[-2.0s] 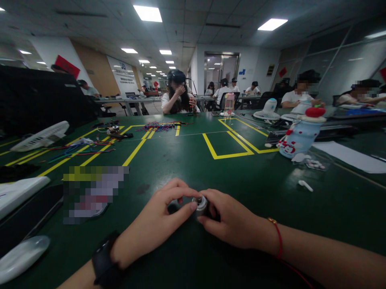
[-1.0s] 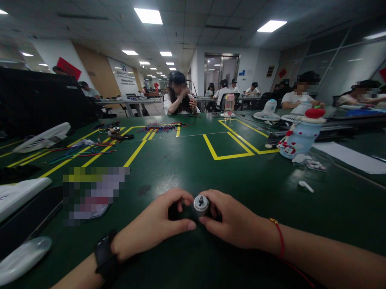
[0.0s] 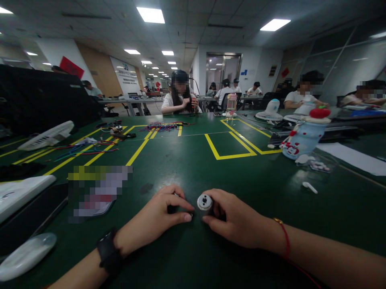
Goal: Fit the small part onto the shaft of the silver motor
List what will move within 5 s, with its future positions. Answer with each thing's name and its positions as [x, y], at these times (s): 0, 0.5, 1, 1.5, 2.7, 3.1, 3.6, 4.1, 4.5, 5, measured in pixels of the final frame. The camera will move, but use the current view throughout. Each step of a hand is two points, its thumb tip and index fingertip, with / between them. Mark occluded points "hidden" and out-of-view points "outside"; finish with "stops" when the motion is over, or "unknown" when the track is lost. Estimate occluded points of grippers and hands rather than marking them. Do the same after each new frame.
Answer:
small metal ring-shaped part: [191, 214] [191, 215] [197, 207] [203, 199] [203, 199] [203, 199] [200, 194] [191, 214] stops
left hand: [192, 216]/[196, 212] [175, 191]/[178, 189] [195, 221]/[198, 218] [203, 201]/[209, 198] [178, 187]/[182, 191] [186, 225]/[191, 208] [198, 194]/[202, 195] [192, 218]/[196, 216] [182, 197]/[188, 196] [192, 221]/[194, 216]

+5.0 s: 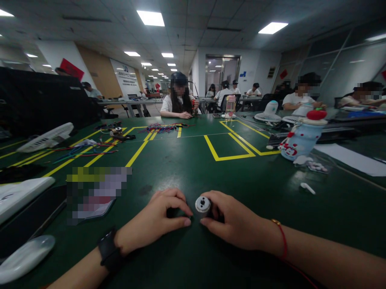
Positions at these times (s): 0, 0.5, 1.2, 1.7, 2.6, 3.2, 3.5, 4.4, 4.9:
small metal ring-shaped part: [189, 218] [202, 200] [201, 201] [201, 201] [190, 212] [188, 216] [188, 216] [201, 200] [202, 201]
left hand: [191, 222]/[194, 218] [201, 202]/[208, 196] [178, 186]/[182, 189] [196, 205]/[200, 197] [189, 213]/[192, 212] [174, 191]/[179, 190] [181, 214]/[185, 202] [198, 203]/[207, 195] [176, 186]/[178, 189]

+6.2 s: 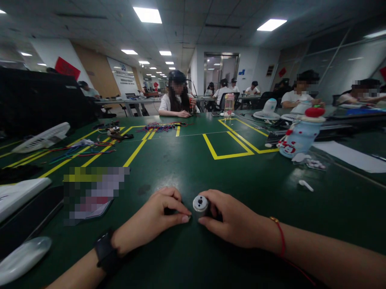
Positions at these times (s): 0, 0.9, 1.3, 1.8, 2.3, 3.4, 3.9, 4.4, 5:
small metal ring-shaped part: [189, 216] [189, 216] [191, 198] [201, 200] [200, 201] [190, 198] [188, 216] [188, 216] [192, 196]
left hand: [189, 219]/[191, 219] [182, 209]/[185, 201] [190, 202]/[195, 201] [199, 203]/[210, 195] [169, 176]/[175, 179] [188, 200]/[194, 200] [187, 211]/[195, 206] [180, 202]/[187, 198] [191, 199]/[195, 197]

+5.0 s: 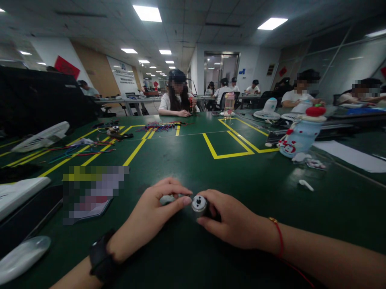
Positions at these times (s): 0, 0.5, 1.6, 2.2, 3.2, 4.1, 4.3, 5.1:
small metal ring-shaped part: [191, 196] [199, 197] [199, 200] [194, 194] [187, 216] [195, 194] [200, 198] [200, 200]
left hand: [190, 199]/[194, 197] [198, 199]/[204, 195] [186, 216]/[187, 211] [191, 196]/[196, 194] [173, 189]/[176, 190] [192, 196]/[197, 192] [198, 200]/[206, 194] [170, 179]/[174, 181]

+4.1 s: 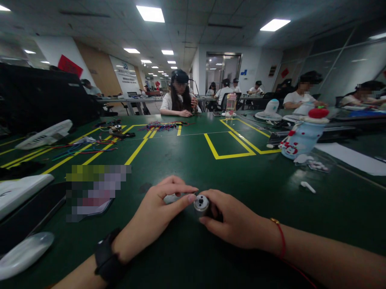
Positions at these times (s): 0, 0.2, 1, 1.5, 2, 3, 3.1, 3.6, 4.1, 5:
small metal ring-shaped part: [197, 193] [201, 198] [201, 200] [201, 200] [193, 193] [187, 216] [187, 216] [189, 216] [199, 200] [200, 200]
left hand: [193, 196]/[198, 191] [200, 200]/[207, 194] [172, 178]/[175, 181] [194, 214]/[194, 195] [189, 193]/[195, 193] [168, 184]/[173, 183] [168, 185]/[172, 184] [189, 220]/[190, 217] [199, 201]/[206, 198] [173, 182]/[175, 185]

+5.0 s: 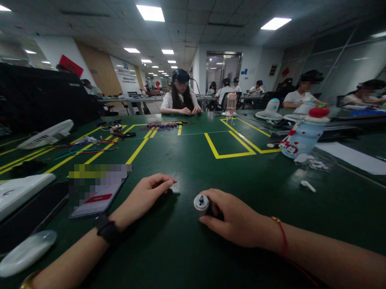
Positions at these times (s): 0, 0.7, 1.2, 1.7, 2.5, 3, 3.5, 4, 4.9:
small metal ring-shaped part: [201, 199] [202, 195] [192, 209] [188, 214] [193, 210] [201, 200] [201, 199] [201, 199] [189, 215]
left hand: [174, 181]/[176, 184] [200, 195]/[203, 198] [191, 209]/[193, 212] [178, 187]/[180, 190] [192, 211]/[195, 212] [199, 201]/[206, 196] [176, 182]/[179, 183] [191, 213]/[192, 202] [188, 218]/[193, 217]

